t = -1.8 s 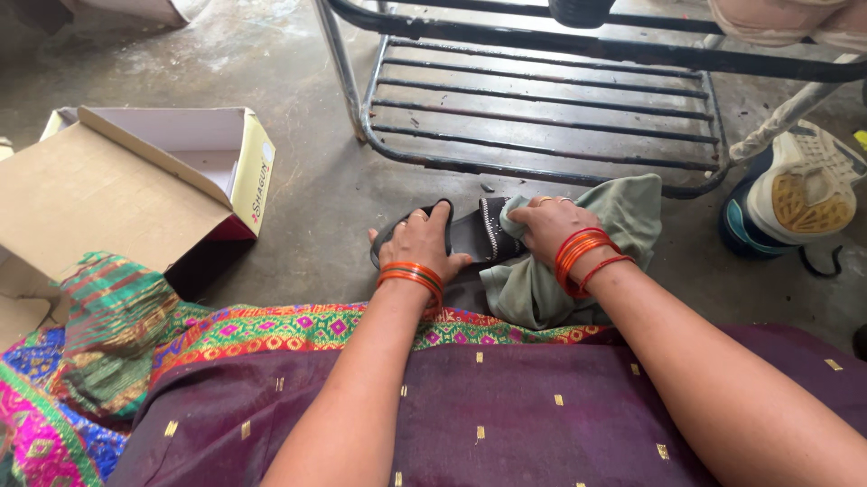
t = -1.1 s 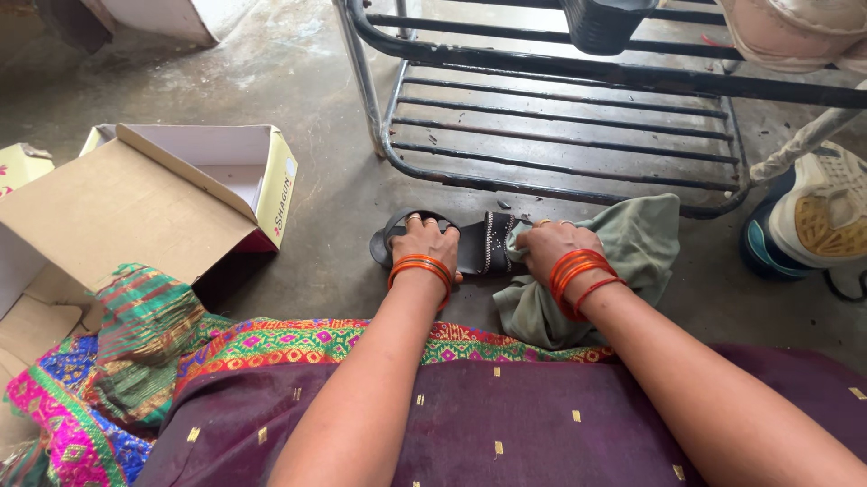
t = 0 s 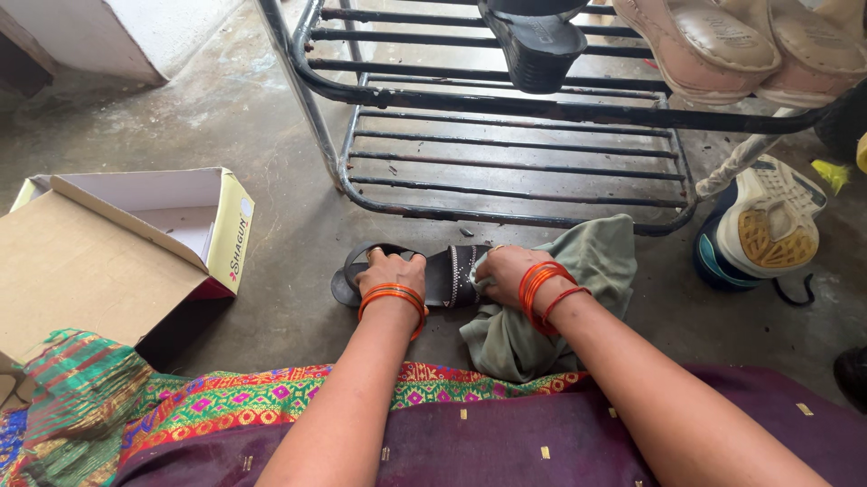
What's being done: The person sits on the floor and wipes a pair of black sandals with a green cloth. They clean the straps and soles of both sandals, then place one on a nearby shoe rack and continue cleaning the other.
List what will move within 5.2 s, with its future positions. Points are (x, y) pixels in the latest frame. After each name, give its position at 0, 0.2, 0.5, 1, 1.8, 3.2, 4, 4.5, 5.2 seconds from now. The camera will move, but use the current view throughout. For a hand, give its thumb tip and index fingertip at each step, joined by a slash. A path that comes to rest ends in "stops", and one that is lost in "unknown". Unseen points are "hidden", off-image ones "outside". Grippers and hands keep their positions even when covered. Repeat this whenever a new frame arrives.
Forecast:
left hand: (427, 315)/(412, 266) (418, 302)/(412, 266) (415, 296)/(412, 265) (420, 302)/(412, 265) (425, 313)/(412, 263) (421, 310)/(412, 265) (421, 310)/(413, 265) (420, 306)/(413, 263) (418, 299)/(414, 262)
right hand: (492, 290)/(477, 280) (488, 283)/(475, 272) (495, 265)/(484, 264) (502, 262)/(483, 258) (505, 273)/(474, 265) (504, 281)/(477, 271) (504, 286)/(476, 287) (508, 274)/(480, 267) (488, 263)/(455, 241)

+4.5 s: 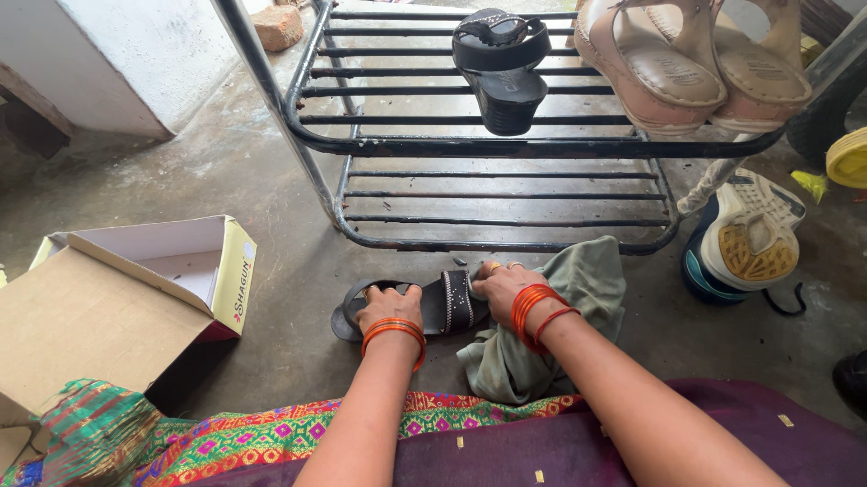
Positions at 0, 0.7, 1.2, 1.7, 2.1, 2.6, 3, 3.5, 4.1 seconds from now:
left hand: (418, 336)/(409, 294) (416, 328)/(410, 292) (412, 321)/(409, 291) stops
right hand: (501, 299)/(474, 293) (480, 290)/(447, 270) (483, 300)/(451, 288) (490, 315)/(456, 315) (493, 295)/(457, 271) (487, 316)/(454, 318) (487, 295)/(451, 269) (480, 298)/(455, 284) (483, 314)/(454, 317)

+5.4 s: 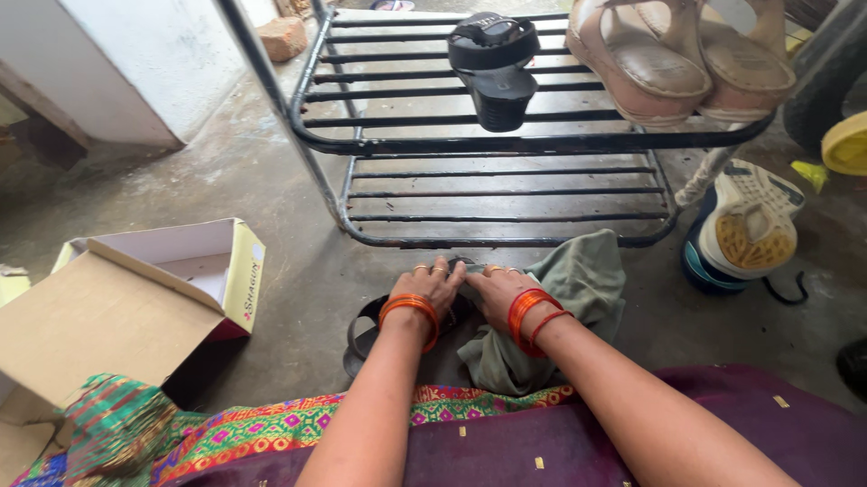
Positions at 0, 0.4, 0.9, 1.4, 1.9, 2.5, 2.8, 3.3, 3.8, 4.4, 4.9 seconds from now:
black sandal: (436, 319) (429, 325) (401, 314) (403, 310) (388, 333) (433, 313) stops
left hand: (444, 292)/(460, 261) (440, 288)/(436, 292) (389, 253)/(384, 241) (378, 278)/(357, 274) (351, 314)/(329, 323) (402, 311)/(379, 329) (399, 305)/(382, 318) (403, 318)/(389, 319) stops
right hand: (484, 299)/(470, 279) (487, 295)/(469, 280) (495, 268)/(485, 250) (513, 249)/(503, 225) (514, 228)/(503, 205) (461, 284)/(432, 270) (439, 329)/(419, 324) (439, 331)/(433, 335) (431, 331)/(423, 333) (437, 341)/(413, 341) (430, 328)/(419, 323)

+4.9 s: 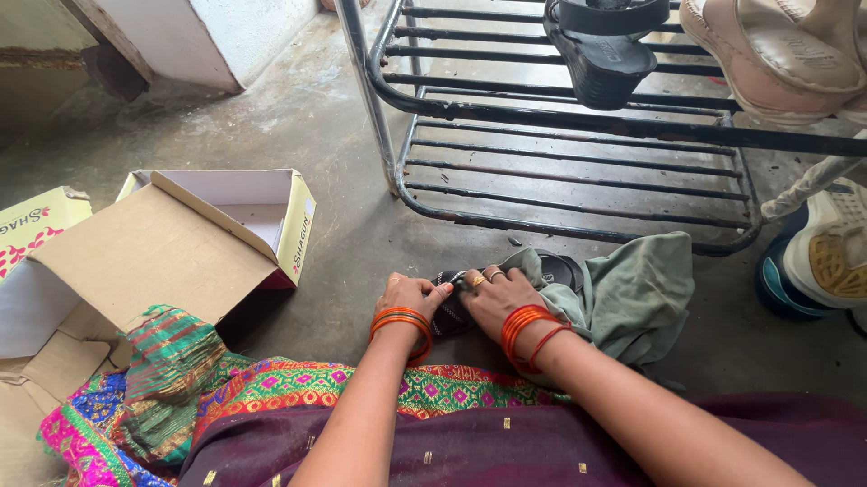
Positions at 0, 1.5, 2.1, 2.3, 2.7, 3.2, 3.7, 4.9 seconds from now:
right hand: (479, 305)/(467, 299) (490, 293)/(485, 281) (495, 283)/(490, 265) (480, 306)/(472, 302) (496, 286)/(494, 282) (474, 310)/(460, 305) (478, 312)/(463, 308) (486, 303)/(477, 298)

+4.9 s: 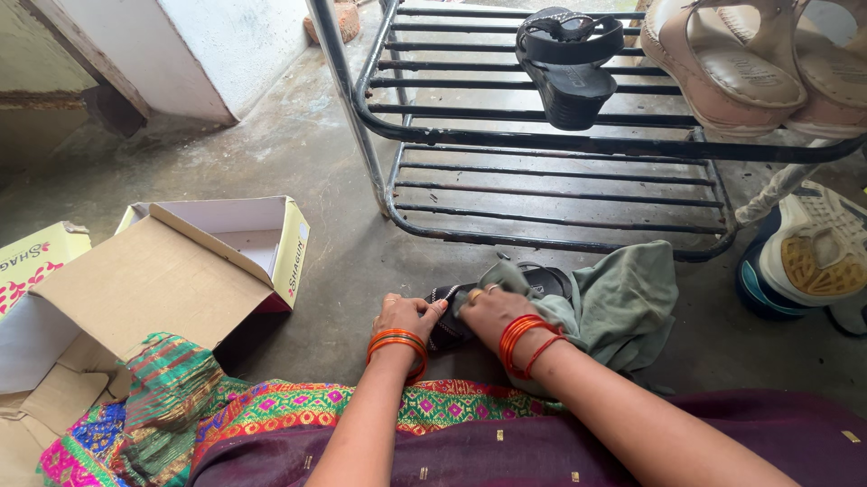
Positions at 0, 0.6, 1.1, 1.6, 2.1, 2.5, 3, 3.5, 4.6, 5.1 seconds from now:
black sandal: (477, 303) (476, 301) (470, 303) (476, 301) (472, 302) (472, 302) (467, 304) (476, 311) (507, 306) (488, 300)
left hand: (445, 303)/(430, 311) (445, 301)/(430, 309) (445, 302)/(431, 310) (444, 303)/(430, 311) (460, 341)/(430, 307) (451, 342)/(444, 296) (446, 330)/(442, 304) (448, 330)/(442, 303) (492, 344)/(493, 303) (481, 328)/(480, 299)
right hand: (478, 319)/(470, 314) (476, 310)/(472, 299) (485, 302)/(484, 292) (478, 323)/(470, 322) (489, 315)/(479, 315) (490, 328)/(480, 327) (482, 346)/(465, 343) (520, 300)/(489, 297) (549, 298)/(539, 297) (508, 309)/(506, 312)

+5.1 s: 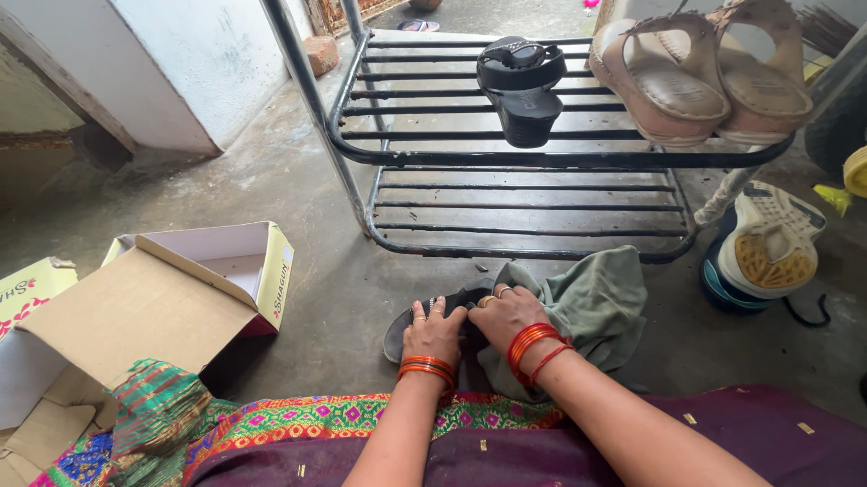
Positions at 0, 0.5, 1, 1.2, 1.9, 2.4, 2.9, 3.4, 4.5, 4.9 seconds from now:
black sandal: (467, 311) (472, 311) (469, 314) (472, 312) (469, 313) (467, 314) (468, 313) (468, 315) (462, 318) (436, 316)
left hand: (462, 339)/(459, 311) (461, 340)/(462, 312) (461, 342)/(460, 315) (461, 340)/(463, 311) (457, 345)/(467, 283) (455, 345)/(455, 287) (457, 344)/(456, 294) (458, 345)/(458, 307) (457, 343)/(459, 307) (426, 345)/(429, 310)
right hand: (486, 319)/(484, 322) (512, 305)/(511, 308) (494, 313)/(495, 314) (513, 303)/(512, 305) (507, 301)/(505, 303) (488, 316)/(489, 317) (488, 315)/(488, 318) (511, 299)/(510, 303) (501, 307)/(484, 305) (532, 276)/(518, 262)

